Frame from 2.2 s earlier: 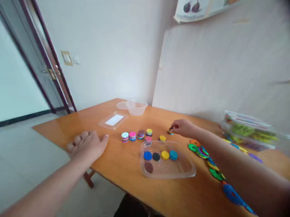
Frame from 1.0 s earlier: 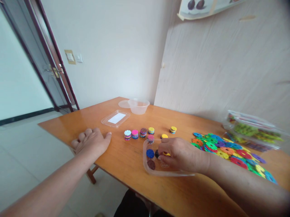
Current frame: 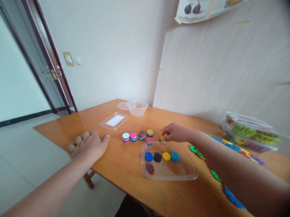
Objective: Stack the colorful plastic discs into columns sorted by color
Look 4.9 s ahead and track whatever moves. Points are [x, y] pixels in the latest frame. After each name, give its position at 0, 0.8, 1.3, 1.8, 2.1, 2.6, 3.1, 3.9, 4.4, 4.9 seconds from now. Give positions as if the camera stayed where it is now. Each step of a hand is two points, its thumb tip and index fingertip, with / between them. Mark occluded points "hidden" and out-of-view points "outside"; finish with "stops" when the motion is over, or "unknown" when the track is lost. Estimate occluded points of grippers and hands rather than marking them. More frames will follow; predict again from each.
yellow plastic disc: [162, 138] [168, 154] [168, 155] [167, 155] [167, 155] [167, 155] [167, 155] hidden hidden hidden
yellow plastic disc: hidden [164, 139] [164, 139] [164, 139] [163, 138] [164, 138] [170, 149] [167, 154] [165, 153] [165, 152]
left hand: [107, 135]/[96, 135] [107, 135]/[96, 136] [108, 135]/[96, 136] [108, 135]/[96, 136] [108, 134]/[96, 136] [107, 134]/[96, 136] [108, 136]/[101, 138] [126, 149]/[117, 159] [127, 151]/[118, 159] [128, 148]/[120, 154]
right hand: [167, 139]/[163, 137] [174, 157]/[167, 153] [175, 157]/[169, 156] [174, 135]/[170, 134] [168, 141]/[165, 137] [169, 137]/[166, 135] [177, 152]/[170, 151] [176, 153]/[170, 155] [175, 159]/[169, 161] [172, 137]/[167, 134]

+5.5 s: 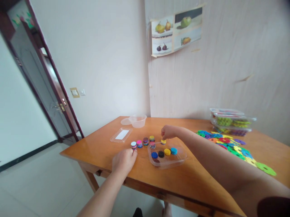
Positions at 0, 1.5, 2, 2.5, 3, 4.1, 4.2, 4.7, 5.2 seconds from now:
yellow plastic disc: [163, 140] [167, 150] [168, 151] [168, 151] [168, 151] hidden hidden hidden hidden
yellow plastic disc: hidden [163, 141] [163, 141] [163, 140] [166, 135] [167, 150] stops
right hand: [164, 140]/[164, 139] [171, 150]/[166, 145] [166, 136]/[165, 135] [164, 143]/[165, 142] [167, 140]/[164, 137] [171, 155]/[157, 135] [170, 155]/[158, 135] [168, 133]/[165, 133] [164, 144]/[166, 141]

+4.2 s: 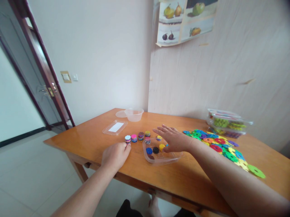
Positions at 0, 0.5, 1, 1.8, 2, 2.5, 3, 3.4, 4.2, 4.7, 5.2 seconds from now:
yellow plastic disc: [159, 137] [159, 137] [159, 137] [161, 134] [163, 145] [162, 144] [162, 146] [162, 145] stops
right hand: [165, 152]/[154, 130] [164, 130]/[161, 129] [160, 140]/[162, 138] [163, 133]/[164, 133] [165, 141]/[165, 143] [166, 139]/[165, 141] [170, 144]/[166, 147] [170, 143]/[168, 144] [162, 145]/[164, 143] [166, 142]/[167, 141] [164, 145]/[166, 142]

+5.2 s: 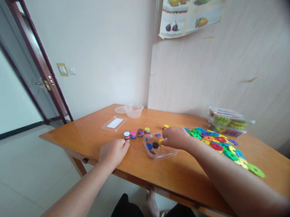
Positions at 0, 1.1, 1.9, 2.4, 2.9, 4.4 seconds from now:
yellow plastic disc: [166, 126] [166, 126] [165, 127] [166, 126] [166, 126] [161, 141]
right hand: [163, 142]/[165, 139] [169, 124]/[168, 122] [168, 128]/[167, 126] [165, 128]/[165, 124] [166, 128]/[165, 125] [170, 142]/[170, 144]

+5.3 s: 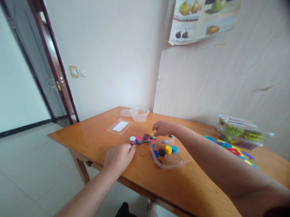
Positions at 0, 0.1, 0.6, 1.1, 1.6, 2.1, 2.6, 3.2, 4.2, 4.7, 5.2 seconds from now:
yellow plastic disc: [153, 134] [153, 134] [160, 138] [170, 144] [168, 147] stops
brown plastic disc: [173, 133] [173, 133] [173, 133] [173, 133] [173, 133] [173, 133] [172, 132] [172, 132] [160, 160] stops
right hand: [155, 136]/[153, 131] [154, 137]/[153, 132] [159, 133]/[156, 130] [174, 146]/[169, 143] [176, 148]/[170, 145] [176, 144]/[174, 147] [172, 134]/[172, 131] [172, 134]/[172, 133] [166, 160]/[163, 162] [152, 138]/[148, 135] [148, 138]/[148, 137]

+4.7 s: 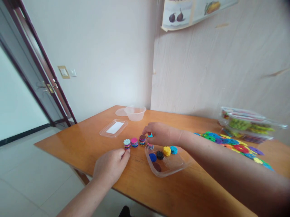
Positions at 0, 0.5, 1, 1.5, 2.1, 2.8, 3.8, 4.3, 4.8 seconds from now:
brown plastic disc: [142, 137] [143, 137] [158, 154] [157, 167] stops
light blue plastic disc: [150, 136] [150, 136] [150, 136] [150, 136] [150, 135] [155, 131] [174, 149] stops
right hand: [148, 140]/[144, 136] [144, 140]/[144, 139] [164, 158]/[160, 156] [163, 151]/[161, 152] [153, 138]/[149, 133] [158, 135]/[155, 131] [176, 141]/[171, 140] [145, 140]/[142, 133] [146, 138]/[144, 134]

